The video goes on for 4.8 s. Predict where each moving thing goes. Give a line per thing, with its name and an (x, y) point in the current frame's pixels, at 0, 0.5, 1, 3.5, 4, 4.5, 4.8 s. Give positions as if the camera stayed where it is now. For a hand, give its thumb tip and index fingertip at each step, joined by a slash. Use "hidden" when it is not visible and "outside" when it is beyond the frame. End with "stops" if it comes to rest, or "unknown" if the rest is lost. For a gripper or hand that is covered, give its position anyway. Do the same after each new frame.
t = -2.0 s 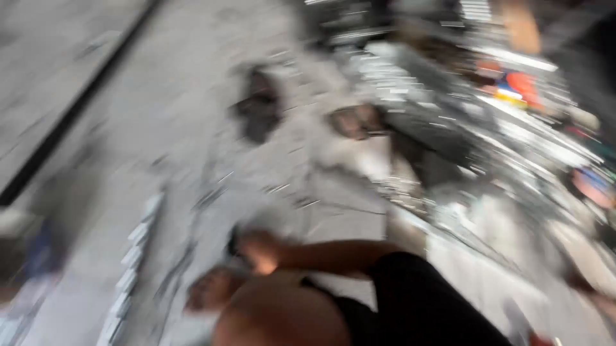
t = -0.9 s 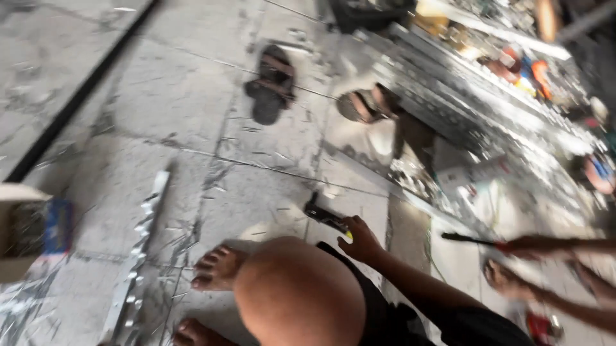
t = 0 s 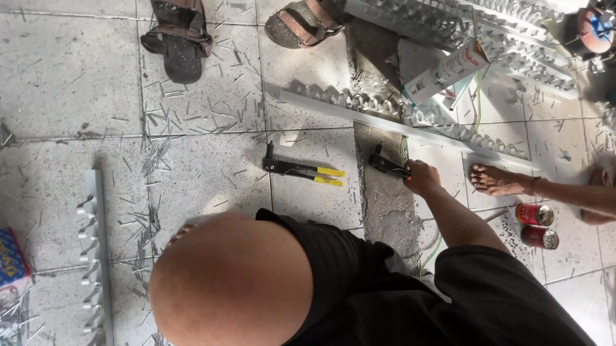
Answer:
orange-handled rivet gun: (395, 168) (379, 176) (320, 195) hidden hidden hidden hidden
right hand: (404, 181)/(408, 167) (378, 166)/(372, 171) (314, 187)/(311, 193) outside outside outside outside

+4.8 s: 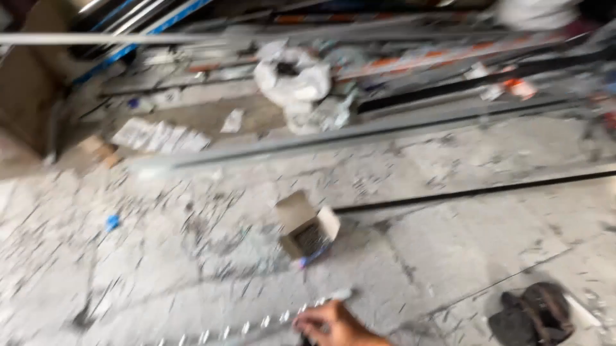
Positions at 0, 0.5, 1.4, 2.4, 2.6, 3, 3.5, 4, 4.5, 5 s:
orange-handled rivet gun: hidden outside (336, 304) (358, 308) (353, 309) (346, 329) (352, 324) (353, 327) (357, 321) (358, 319)
small silver rivet: hidden (314, 302) (293, 270) hidden hidden hidden hidden hidden hidden hidden
left hand: (342, 272)/(334, 251) outside/(308, 339) (318, 273)/(333, 278) (328, 341)/(312, 303) (335, 290)/(340, 295) (308, 292)/(337, 303) (319, 295)/(346, 309) (319, 293)/(349, 309) (327, 290)/(351, 304) (325, 289)/(351, 299)
right hand: (299, 314)/(289, 307) (313, 293)/(307, 294) (345, 342)/(344, 342) (362, 325)/(386, 339) (363, 341)/(375, 336) outside outside outside outside outside

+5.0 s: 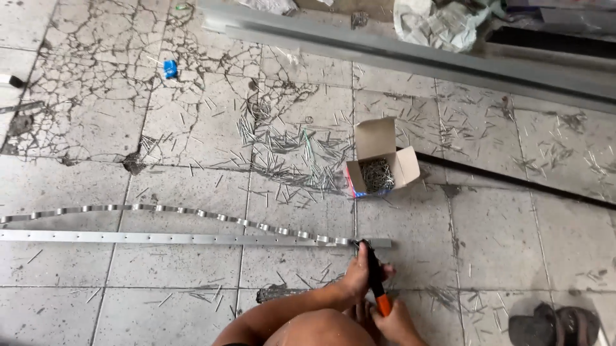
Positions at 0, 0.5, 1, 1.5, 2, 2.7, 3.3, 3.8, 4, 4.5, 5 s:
orange-handled rivet gun: (376, 281) (374, 284) (384, 284) (386, 287) (378, 278) (380, 277) (371, 267) (330, 273) (331, 270) (334, 250) (334, 231)
left hand: (359, 243)/(379, 262) (357, 246)/(373, 265) (361, 243)/(383, 260) (361, 243)/(386, 262) (361, 241)/(383, 263) (371, 245)/(388, 269) (372, 269)/(367, 255) (337, 292)/(318, 271) (341, 288)/(320, 268) (358, 264)/(336, 239) (348, 246)/(333, 229)
right hand: (373, 310)/(380, 314) (368, 318)/(375, 320) (388, 327)/(394, 326) (409, 322)/(414, 315) (378, 306)/(388, 311) (379, 309)/(386, 314) (395, 314)/(417, 319) (380, 183)/(379, 184) (380, 182)/(381, 184) (379, 178)/(379, 179) (335, 274)/(334, 271)

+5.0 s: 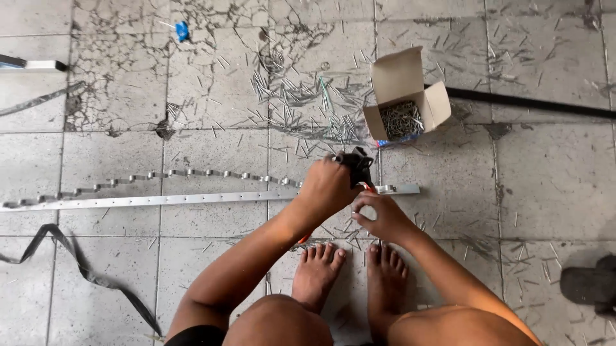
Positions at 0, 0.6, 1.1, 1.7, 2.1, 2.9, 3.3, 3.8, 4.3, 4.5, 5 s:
orange-handled rivet gun: (352, 175) (370, 203) (376, 207) (376, 206) (335, 206) (324, 210) (355, 217) (369, 246) (368, 247) (377, 204) (433, 211)
aluminium bar with wavy metal strip: (212, 195) (233, 174) (233, 174) (233, 174) (233, 174) (233, 174) (233, 174) (233, 174) (233, 174) (233, 174) (232, 183)
small silver rivet: hidden hidden (381, 185) (386, 190) hidden hidden hidden (392, 196) (386, 208) hidden hidden
left hand: (367, 190)/(351, 173) (355, 213)/(352, 208) (352, 213)/(356, 214) (351, 213)/(355, 213) (334, 217)/(319, 202) (343, 219)/(322, 203) (352, 234)/(342, 215) (367, 243)/(380, 227) (364, 248)/(372, 233) (400, 219)/(381, 201) (334, 188)/(332, 155)
right hand: (357, 217)/(356, 214) (396, 196)/(392, 191) (385, 182)/(384, 182) (396, 184)/(396, 185) (414, 226)/(416, 226) (360, 291)/(357, 283) (389, 245)/(383, 231) (392, 201)/(388, 185) (393, 210)/(384, 202) (418, 223)/(408, 180) (426, 233)/(421, 247)

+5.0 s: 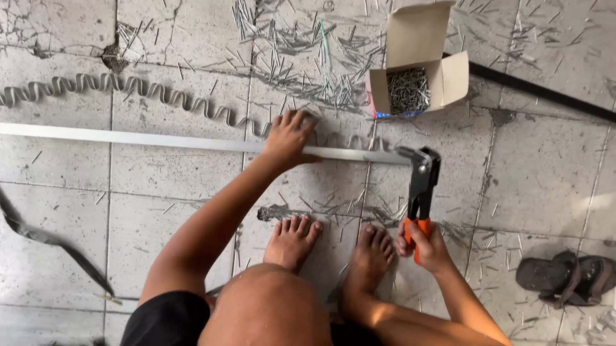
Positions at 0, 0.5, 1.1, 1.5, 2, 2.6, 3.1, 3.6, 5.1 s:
orange-handled rivet gun: (421, 200) (379, 199) (381, 201) (371, 199) (377, 204) (384, 201) (384, 202) stops
aluminium bar with wavy metal strip: (188, 138) (197, 146) (196, 148) (213, 155) stops
left hand: (314, 159)/(316, 120) (324, 163)/(317, 151) (326, 166)/(322, 156) (366, 169)/(369, 184) (355, 163)/(377, 183) (363, 159)/(385, 177) (361, 158)/(383, 177) (362, 156)/(382, 173) (372, 159)/(385, 185)
right hand: (409, 223)/(400, 234) (387, 215)/(382, 238) (382, 212)/(386, 238) (367, 232)/(379, 234) (370, 240)/(390, 234) (380, 232)/(393, 229) (376, 235)/(398, 236) (385, 247)/(402, 250) (398, 258)/(413, 265)

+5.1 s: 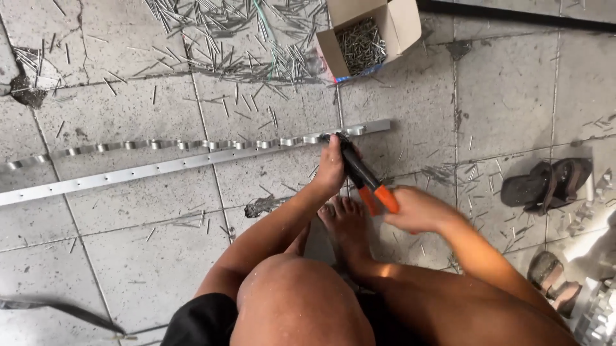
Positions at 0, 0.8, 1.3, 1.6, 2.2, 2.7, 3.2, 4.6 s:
orange-handled rivet gun: (362, 177) (361, 179) (367, 181) (365, 174) (405, 180) (330, 176) (315, 190) (344, 146)
left hand: (339, 133)/(357, 155) (344, 136)/(356, 151) (346, 134)/(361, 153) (348, 133)/(355, 148) (413, 156)/(392, 157) (340, 195)/(326, 163) (316, 207)/(296, 188) (372, 142)/(345, 119)
right hand: (386, 223)/(400, 226) (366, 217)/(380, 219) (362, 225)/(378, 215) (361, 194)/(373, 201) (437, 235)/(450, 251) (382, 99)/(378, 97) (371, 51)/(371, 46) (355, 172)/(338, 179)

